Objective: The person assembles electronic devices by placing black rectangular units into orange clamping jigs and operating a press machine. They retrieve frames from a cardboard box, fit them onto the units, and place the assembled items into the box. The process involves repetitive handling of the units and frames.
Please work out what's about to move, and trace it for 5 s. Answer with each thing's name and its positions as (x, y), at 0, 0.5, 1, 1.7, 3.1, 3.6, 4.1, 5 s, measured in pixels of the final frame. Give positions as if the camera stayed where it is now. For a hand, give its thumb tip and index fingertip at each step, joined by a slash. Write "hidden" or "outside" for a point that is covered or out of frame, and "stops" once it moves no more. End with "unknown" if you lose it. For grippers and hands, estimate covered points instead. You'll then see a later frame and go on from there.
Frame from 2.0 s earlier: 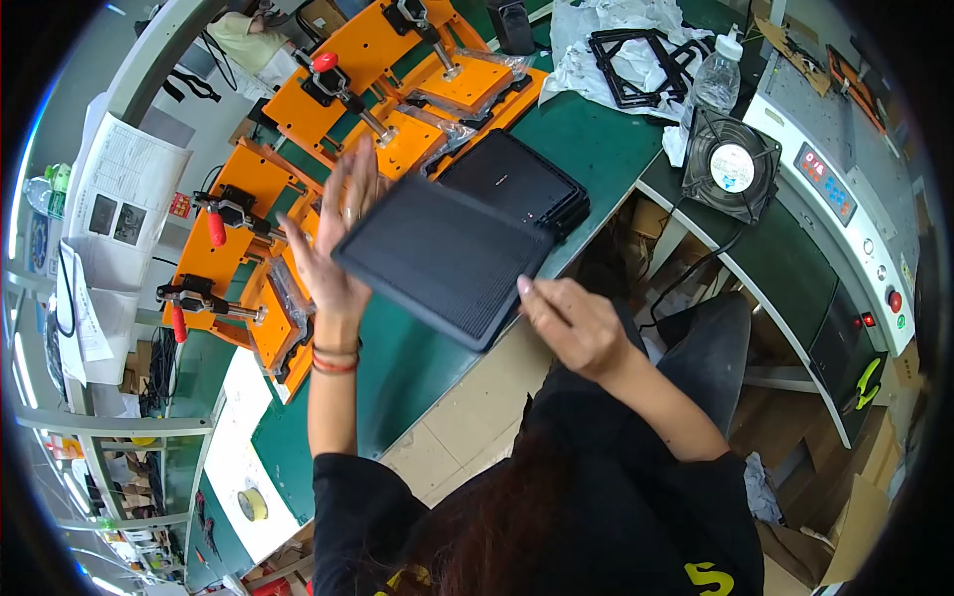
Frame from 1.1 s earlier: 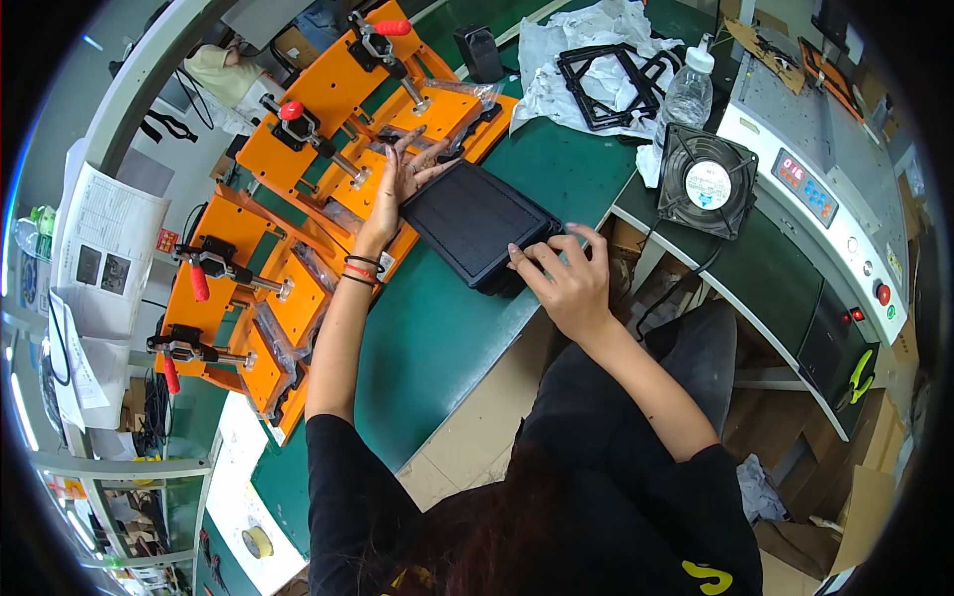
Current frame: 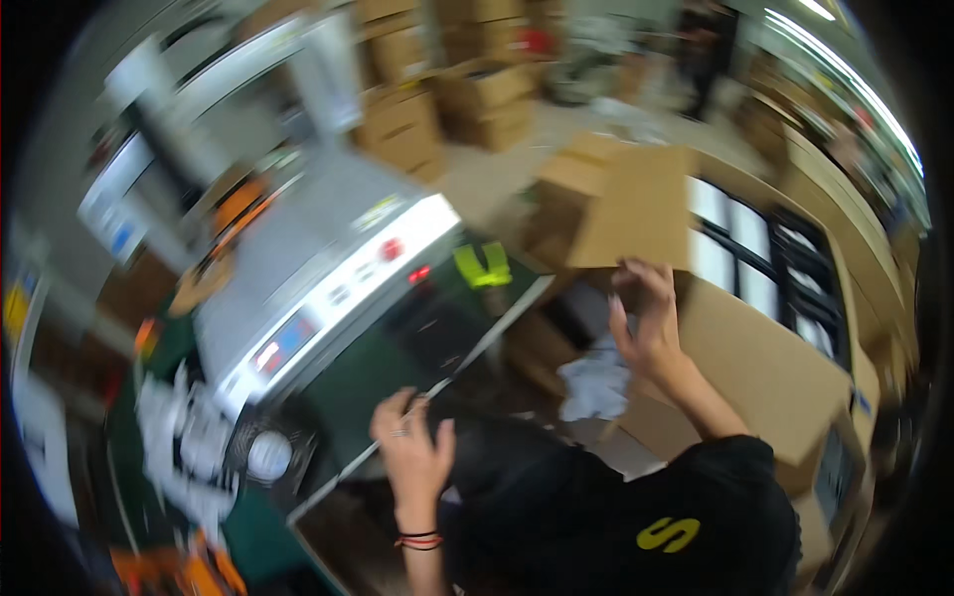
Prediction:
black plastic frame: hidden (715, 201) (719, 204) (739, 152) (371, 384) (372, 377) (393, 293) (395, 246)
black plastic frame: (238, 206) (238, 206) (238, 206) (238, 206) (238, 206) (238, 206) (247, 223) (212, 221)
left hand: (439, 425)/(423, 402) (386, 373)/(383, 363) (368, 377)/(375, 367) (350, 381)/(369, 370) (315, 412)/(325, 366) (312, 418)/(330, 365) (237, 236)/(215, 258) (242, 242)/(155, 245)
right hand: (615, 296)/(633, 262) (724, 213)/(723, 202) (713, 213)/(709, 206) (772, 147)/(778, 132) (451, 438)/(434, 430) (446, 420)/(430, 410) (471, 361)/(460, 351) (464, 314)/(451, 306)

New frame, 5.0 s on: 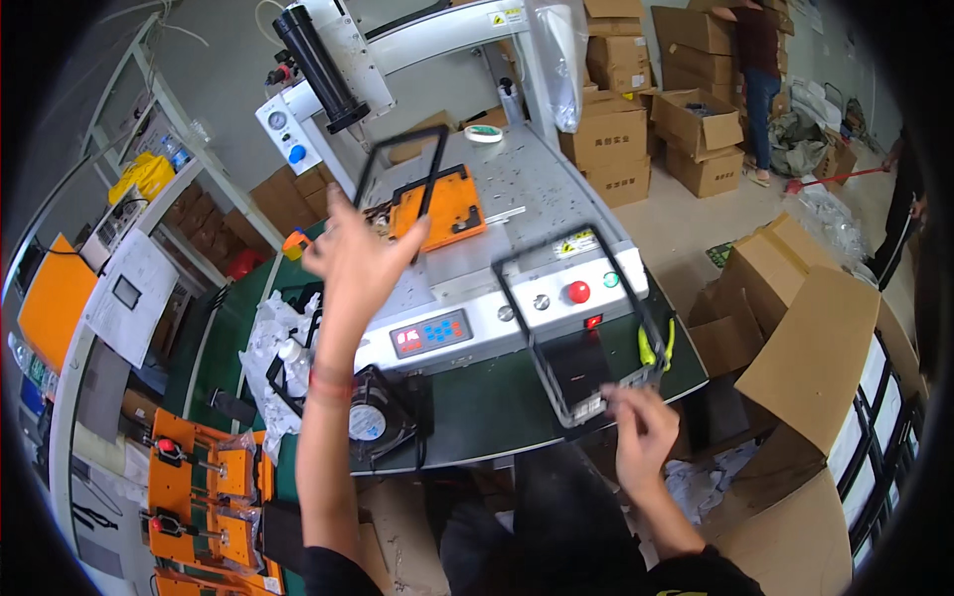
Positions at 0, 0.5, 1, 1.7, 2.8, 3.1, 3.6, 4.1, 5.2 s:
black plastic frame: (581, 325) (432, 225) (425, 212) stops
black plastic frame: (398, 186) (348, 455) (333, 452) (413, 448) (499, 537) (481, 533) (455, 504) hidden (482, 504)
flat black back panel: (578, 370) (578, 370) (578, 370) (578, 370) (578, 370) (580, 383) (531, 424) (467, 493) (487, 502)
left hand: (423, 229)/(328, 194) (428, 498)/(301, 487) (418, 494)/(298, 483) (480, 510)/(360, 471) (493, 569)/(544, 499) (505, 547)/(510, 496) (426, 545)/(487, 467) unknown
right hand: (612, 400)/(604, 387) (437, 252)/(442, 245) (546, 270)/(566, 229) (539, 389)/(540, 289) (556, 423)/(597, 374) (570, 426)/(616, 369) (556, 496)/(556, 429) (499, 553)/(487, 495) (510, 495)/(501, 480)

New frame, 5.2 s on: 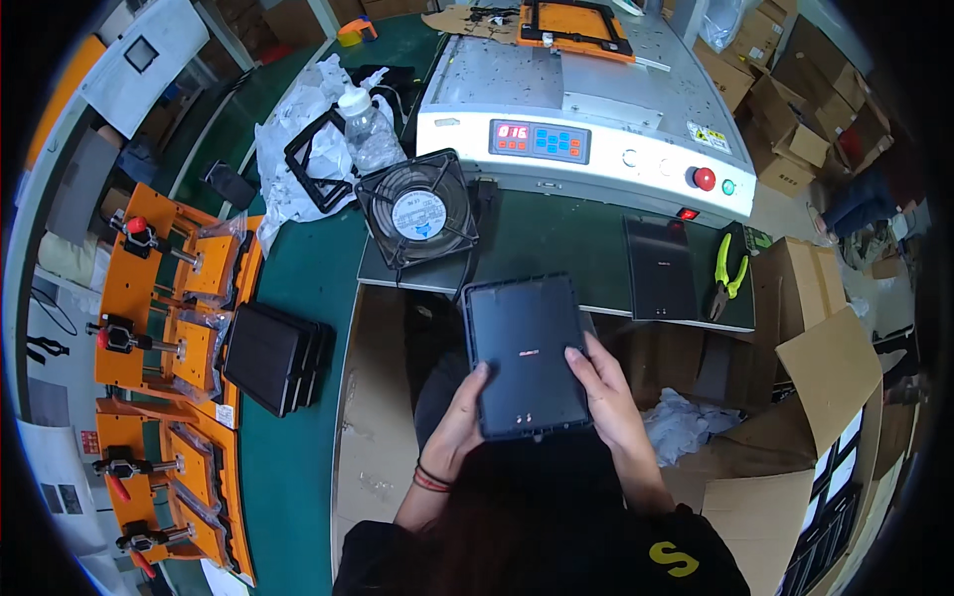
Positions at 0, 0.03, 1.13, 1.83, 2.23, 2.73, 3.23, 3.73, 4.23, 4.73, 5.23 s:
black plastic frame: (528, 358) (526, 353) (248, 517) (270, 536) (243, 547) (234, 536) (229, 539) (235, 537) (237, 533) (278, 565) (342, 561)
flat black back panel: (528, 358) (525, 353) (222, 540) (246, 558) (230, 560) (228, 542) (222, 546) (231, 542) (233, 537) (263, 573) (319, 572)
red-handled toggle clamp lever: (143, 563) (143, 563) (143, 563) (116, 539) (104, 527) (101, 527) (101, 527) (101, 527) (101, 527) (101, 527) (127, 565)
left hand: (494, 359)/(517, 342) (488, 362)/(503, 341) (243, 560)/(226, 565) unknown
right hand: (565, 356)/(552, 336) (561, 355)/(548, 336) (313, 533)/(287, 535) (313, 544)/(300, 547) (267, 558)/(261, 558) (234, 550)/(234, 544) (220, 549)/(231, 554) (225, 548)/(239, 554) (232, 553)/(244, 558) (314, 571)/(326, 579) (378, 557)/(391, 569)

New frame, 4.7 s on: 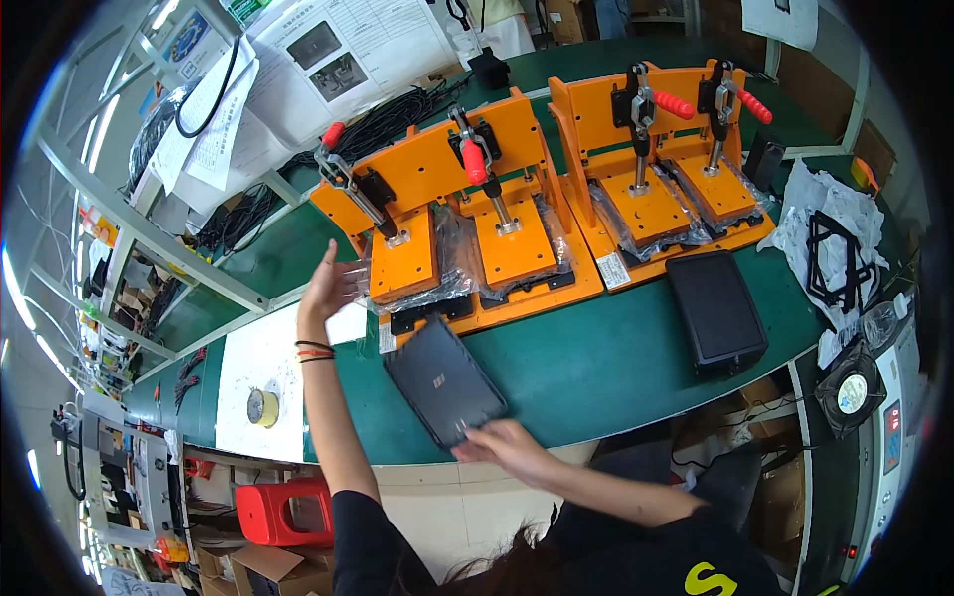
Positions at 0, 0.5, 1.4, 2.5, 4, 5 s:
black plastic frame: (446, 383) (498, 450) (641, 393) (726, 280) hidden (758, 317)
flat black back panel: (446, 383) (498, 450) (641, 393) (726, 280) hidden (758, 317)
red-handled toggle clamp lever: (332, 134) (303, 184) (344, 216) stops
left hand: (336, 240)/(365, 255) (219, 110)/(250, 93) (603, 246)/(641, 252) (703, 173)/(713, 192) (849, 467)/(847, 474) (725, 456)/(734, 417)
right hand: (470, 429)/(460, 441) (531, 489)/(513, 501) (667, 457)/(692, 410) (729, 329)/(739, 353) unknown

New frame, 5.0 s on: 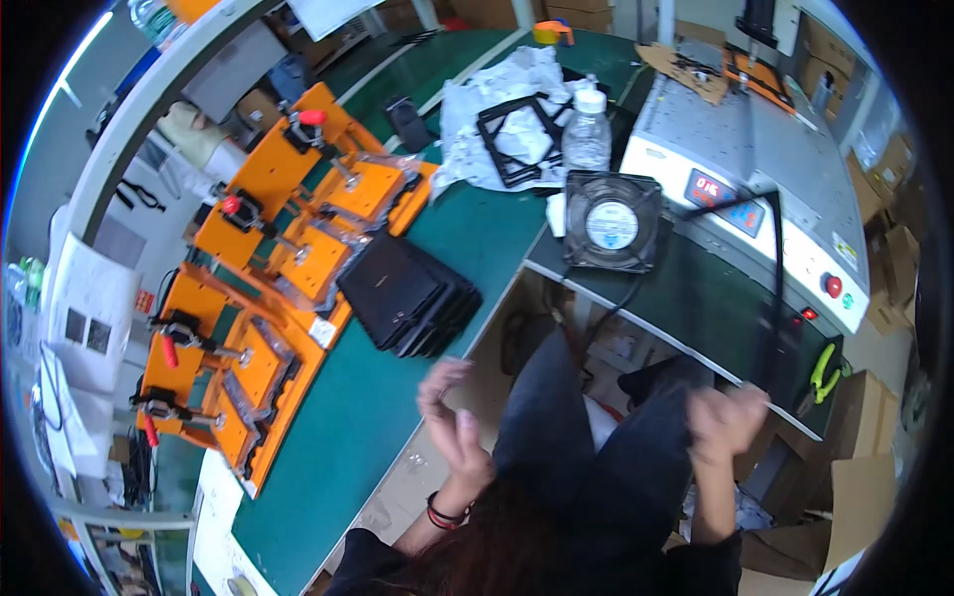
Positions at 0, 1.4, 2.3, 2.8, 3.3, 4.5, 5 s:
stack of black tablet covers: (417, 305) (335, 479) (266, 547) (268, 548) (268, 548) hidden hidden
black plastic frame: (394, 286) (319, 464) (232, 526) (228, 511) (237, 543) hidden hidden
black plastic frame: (726, 298) (346, 402) (327, 449) (409, 419) (494, 431) (744, 409) (774, 428)
flat black back panel: (394, 286) (319, 464) (232, 526) (228, 511) (237, 543) hidden hidden
left hand: (471, 411)/(456, 373) (290, 494)/(294, 468) (234, 577)/(236, 558) (223, 488)/(214, 501) (240, 528)/(208, 541) (687, 362)/(690, 352) (753, 428)/(780, 414)
right hand: (689, 397)/(680, 387) (322, 463)/(316, 440) (295, 490)/(288, 489) (381, 471)/(376, 473) (467, 449)/(458, 456) (783, 460)/(759, 423) (777, 449)/(783, 437)

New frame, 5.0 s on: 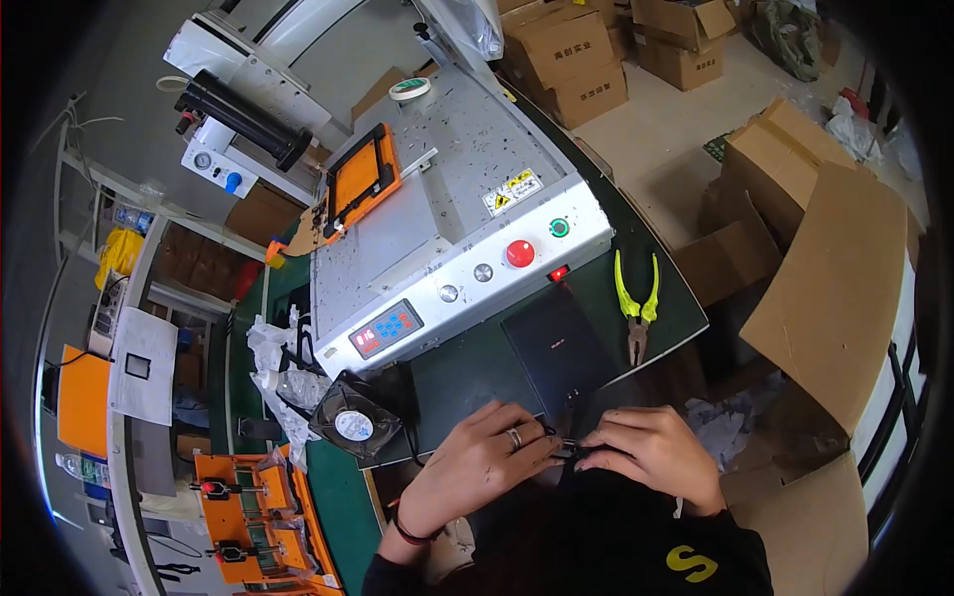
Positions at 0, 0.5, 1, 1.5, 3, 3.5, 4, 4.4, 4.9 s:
black plastic frame: (359, 176) (359, 176) (368, 175) (326, 179) (292, 513) (302, 520) (321, 488) (451, 441) (497, 485)
black plastic frame: (568, 450) (524, 506) (521, 500) (483, 521) (285, 268) (295, 273) stops
left hand: (545, 469)/(562, 433) (360, 227)/(324, 221) (396, 161)/(325, 173) (324, 207)/(265, 196) (328, 535)/(290, 515) (339, 541)/(296, 523) (360, 527)/(315, 483) (491, 507)/(396, 436) (406, 515)/(536, 489)
right hand: (590, 462)/(591, 443) (560, 504)/(562, 491) (557, 513)/(556, 502) (551, 520)/(559, 506) (360, 239)/(364, 221) (363, 248)/(364, 214) (556, 275)/(575, 222) (534, 301)/(547, 235) (497, 434)/(445, 399)

